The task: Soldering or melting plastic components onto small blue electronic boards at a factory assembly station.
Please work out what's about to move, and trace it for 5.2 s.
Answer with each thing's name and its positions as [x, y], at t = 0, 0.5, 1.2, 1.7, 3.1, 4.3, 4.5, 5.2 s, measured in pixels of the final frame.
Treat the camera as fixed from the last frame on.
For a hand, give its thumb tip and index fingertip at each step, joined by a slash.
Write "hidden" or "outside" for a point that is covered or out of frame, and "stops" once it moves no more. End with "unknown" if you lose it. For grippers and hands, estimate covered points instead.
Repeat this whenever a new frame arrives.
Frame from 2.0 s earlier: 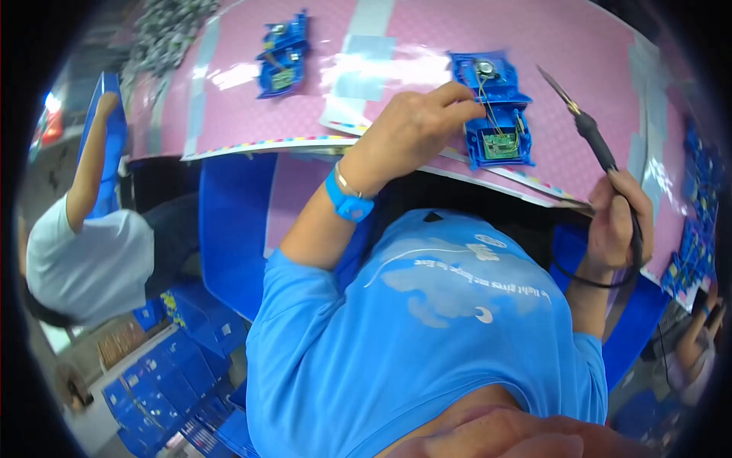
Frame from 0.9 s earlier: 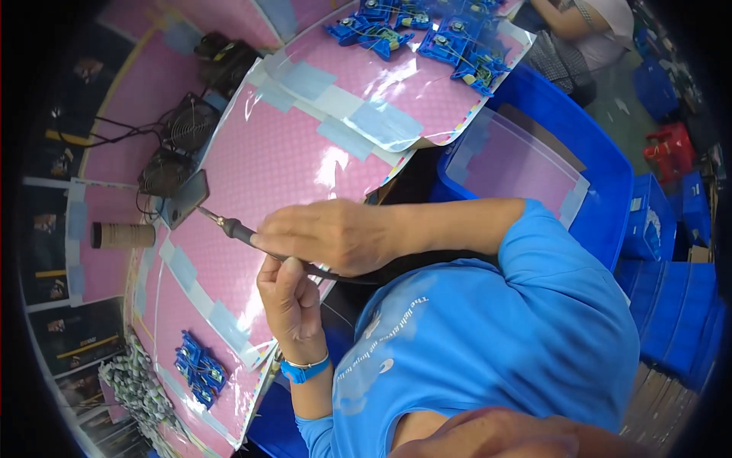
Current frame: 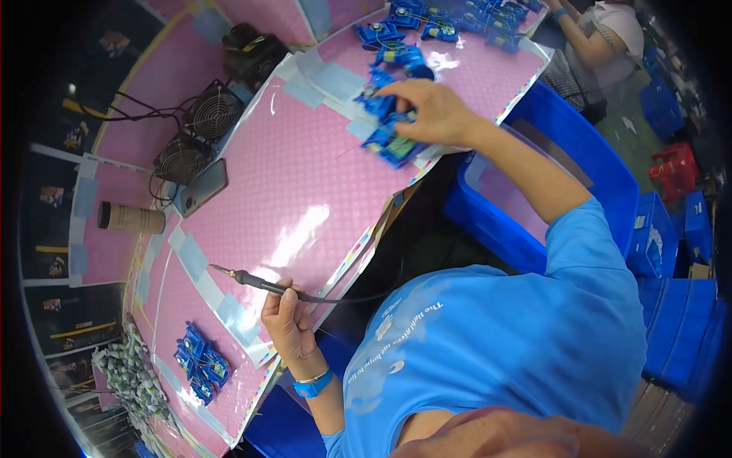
black soldering iron: [258, 282] [237, 308] [238, 330] [241, 314] [231, 347] [238, 352] [233, 365] [241, 360]
blue plastic shell with circuit board and speaker: [385, 124] [253, 249] [249, 239] stops
blue plastic shell with circuit board and speaker: [409, 89] [270, 210] [237, 242] stops
blue plastic shell with circuit board and speaker: hidden hidden [425, 29] [402, 70] [348, 182] stops
blue plastic shell with circuit board and speaker: hidden hidden hidden hidden [478, 32] [402, 61] stops
blue plastic shell with circuit board and speaker: hidden hidden hidden hidden outside outside outside [455, 16]
left hand: [289, 289]/[285, 280] [263, 305]/[261, 298] [268, 332]/[260, 322] [270, 318]/[263, 306] [250, 350]/[243, 339] [247, 355]/[255, 348] [273, 357]/[265, 362] [272, 355]/[261, 350]
right hand: [400, 125]/[382, 95] [276, 221]/[246, 215] [408, 5]/outside [401, 46]/[398, 32] [476, 15]/[491, 7] outside outside [461, 14]/[453, 2]

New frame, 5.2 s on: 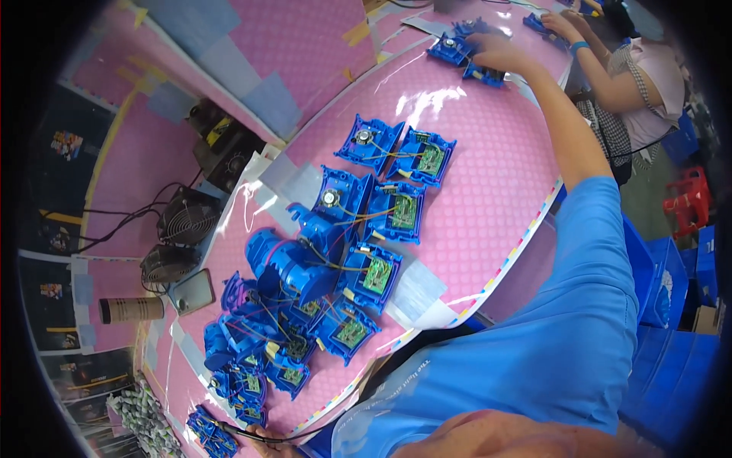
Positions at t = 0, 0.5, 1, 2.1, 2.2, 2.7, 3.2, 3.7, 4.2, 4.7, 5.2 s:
black soldering iron: [246, 433] [243, 424] [248, 415] [237, 321] [238, 322] [269, 399] [248, 402] [288, 424] [289, 422] [281, 426] [282, 419]
blue plastic shell with circuit board and speaker: [240, 402] [240, 402] [240, 402] [239, 387] [243, 396] [268, 419] [277, 419] [280, 414] stops
blue plastic shell with circuit board and speaker: [469, 58] [446, 141] [422, 172] stops
thin silver solder wire: hidden hidden hidden hidden hidden [292, 432] [299, 452] hidden hidden hidden hidden
left hand: [273, 430]/[263, 424] [264, 434]/[252, 420] [303, 438]/[279, 413] [253, 397]/[247, 390] [258, 406]/[252, 399] [286, 427]/[265, 424] [263, 432]/[256, 422] [263, 421]/[248, 421] stops
right hand: [476, 59]/[467, 40] [460, 146]/[434, 108] [335, 362]/[304, 372] [269, 333]/[249, 343] [268, 334]/[249, 343] [322, 434]/[288, 420] [279, 423]/[270, 406] [319, 436]/[298, 431] [315, 433]/[299, 426] [313, 440]/[295, 437] [306, 424]/[288, 422]

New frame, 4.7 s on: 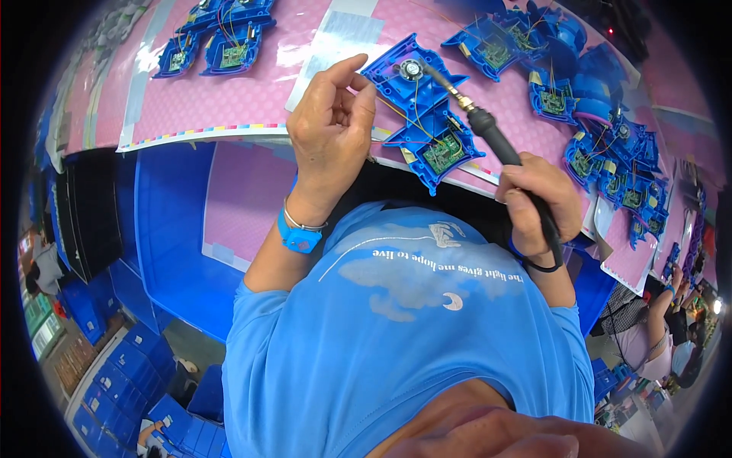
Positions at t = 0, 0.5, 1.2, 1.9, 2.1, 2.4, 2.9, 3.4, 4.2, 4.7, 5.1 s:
black soldering iron: [494, 137] [464, 126] [461, 126] [469, 126] [466, 125] [465, 125] [463, 126] [461, 126] [485, 135] [481, 134] [479, 131]
thin silver solder wire: hidden hidden [372, 140] [355, 182] [363, 148] [364, 141] [363, 140] [362, 140] [378, 149] [387, 149] [390, 147]
left hand: [375, 90]/[366, 62] [361, 91]/[354, 63] [365, 96]/[353, 64] [369, 126]/[376, 113] [377, 104]/[380, 95] [379, 102]/[382, 91] [381, 100]/[384, 92] [378, 103]/[381, 92] [393, 122]/[394, 110] [395, 110]/[405, 97] [397, 109]/[406, 95]
right hand: [510, 199]/[509, 171] [486, 167]/[488, 143] [484, 168]/[484, 142] [493, 170]/[494, 145] [491, 170]/[491, 146] [489, 170]/[490, 142] [487, 169]/[489, 145] [483, 170]/[483, 146] [503, 182]/[507, 158] [502, 181]/[506, 156] [500, 176]/[503, 153]

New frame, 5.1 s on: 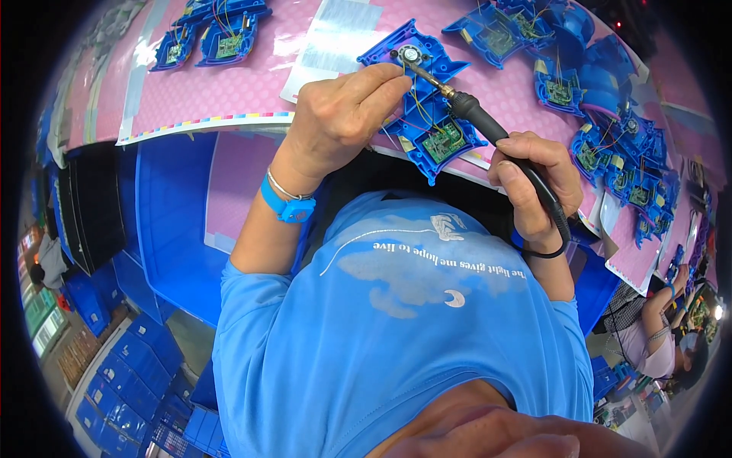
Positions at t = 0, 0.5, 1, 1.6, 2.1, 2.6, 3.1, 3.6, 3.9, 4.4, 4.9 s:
black soldering iron: [480, 119] [487, 121] [526, 123] [563, 134] [526, 34] [517, 78] [528, 108] [516, 119] [489, 129] [476, 122] [492, 122]
blue plastic shell with circuit board and speaker: [422, 100] [422, 100] [422, 100] [258, 28] [214, 28] stops
blue plastic shell with circuit board and speaker: [485, 25] [485, 25] [485, 25] [485, 25] [474, 8] [458, 62] [442, 97] [431, 94] stops
thin silver solder wire: [388, 135] [388, 131] [357, 158] hidden hidden [433, 62] [398, 124] [369, 163] hidden hidden hidden
left hand: [395, 96]/[404, 82] [396, 98]/[402, 81] [381, 145]/[391, 114] [222, 36]/[245, 21] outside [423, 24]/[455, 16] [395, 101]/[395, 84] [364, 70]/[368, 52] [366, 74]/[357, 53] [378, 71]/[370, 56] [374, 70]/[357, 48]
right hand: [502, 166]/[505, 142] [507, 170]/[512, 144] [543, 174]/[548, 149] [572, 180]/[579, 157] [494, 78]/[510, 48] [490, 127]/[500, 104] [469, 176]/[507, 136] [523, 183]/[517, 160] [509, 189]/[500, 163] [500, 176]/[490, 149] [511, 185]/[503, 154]

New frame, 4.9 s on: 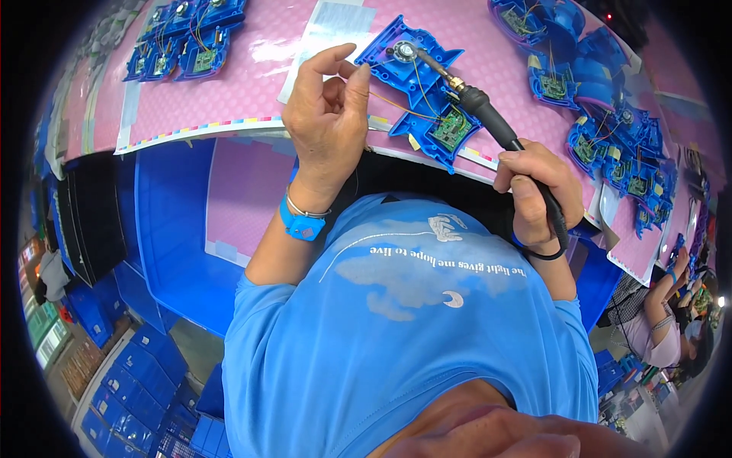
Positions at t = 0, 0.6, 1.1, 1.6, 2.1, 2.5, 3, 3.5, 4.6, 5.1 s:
black soldering iron: [489, 118] [458, 107] [459, 109] [461, 108] [463, 106] [459, 106] [466, 109] [472, 112] [476, 109] [482, 111]
thin silver solder wire: hidden hidden hidden [359, 141] [371, 123] [372, 122] [372, 120] [367, 131] [395, 128] [396, 126]
left hand: [371, 71]/[353, 51] [360, 72]/[343, 55] [344, 72]/[325, 51] [358, 103]/[369, 87] [379, 92]/[382, 79] [377, 92]/[380, 79] [375, 91]/[381, 77] [369, 97]/[382, 84] [392, 92]/[401, 77] [391, 91]/[400, 77]
right hand: [511, 180]/[502, 149] [493, 156]/[477, 132] [493, 160]/[480, 140] [495, 158]/[482, 138] [500, 159]/[485, 134] [496, 156]/[480, 130] [500, 160]/[486, 139] [507, 166]/[495, 144] [508, 163]/[498, 141] [515, 168]/[505, 145]

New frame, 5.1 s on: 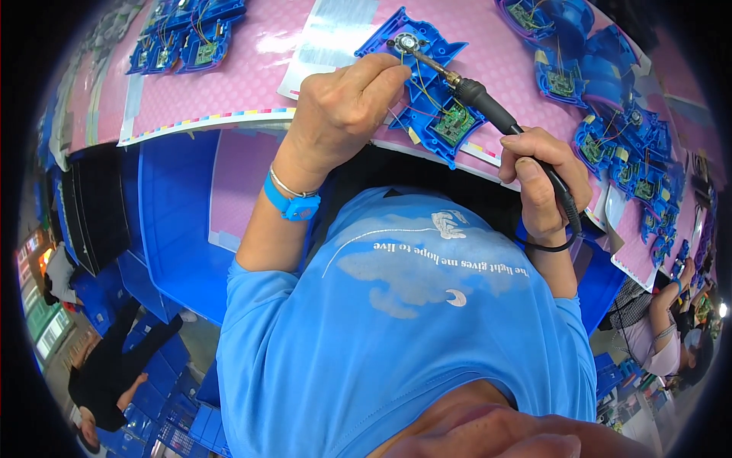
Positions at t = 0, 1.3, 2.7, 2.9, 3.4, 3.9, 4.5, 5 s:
black soldering iron: [486, 106] [586, 128] [568, 100] [556, 64] [575, 33] [519, 99] [526, 92] [544, 103]
blue plastic shell with circuit board and speaker: [428, 86] [278, 15] hidden hidden hidden hidden hidden hidden
blue plastic shell with circuit board and speaker: [526, 15] [526, 15] [526, 15] [445, 81] [460, 79] [449, 89] [453, 87] [454, 85]
blue plastic shell with circuit board and speaker: [564, 55] [564, 55] [564, 55] [520, 57] [526, 43] [540, 47] stops
thin silver solder wire: [398, 120] hidden hidden hidden [422, 90] [405, 122] hidden hidden
left hand: [393, 84]/[403, 70] [235, 25]/[254, 10] [405, 112]/[439, 93] [412, 87]/[440, 68] [419, 86]/[445, 70] [403, 114]/[425, 87] [415, 66]/[428, 41] [398, 87]/[407, 73]
right hand: [519, 166]/[508, 142] [594, 179]/[589, 149] [531, 135]/[557, 113] [520, 98]/[541, 67] [548, 25]/[558, 12] [489, 158]/[510, 133] [525, 153]/[523, 132] [551, 161]/[541, 142]

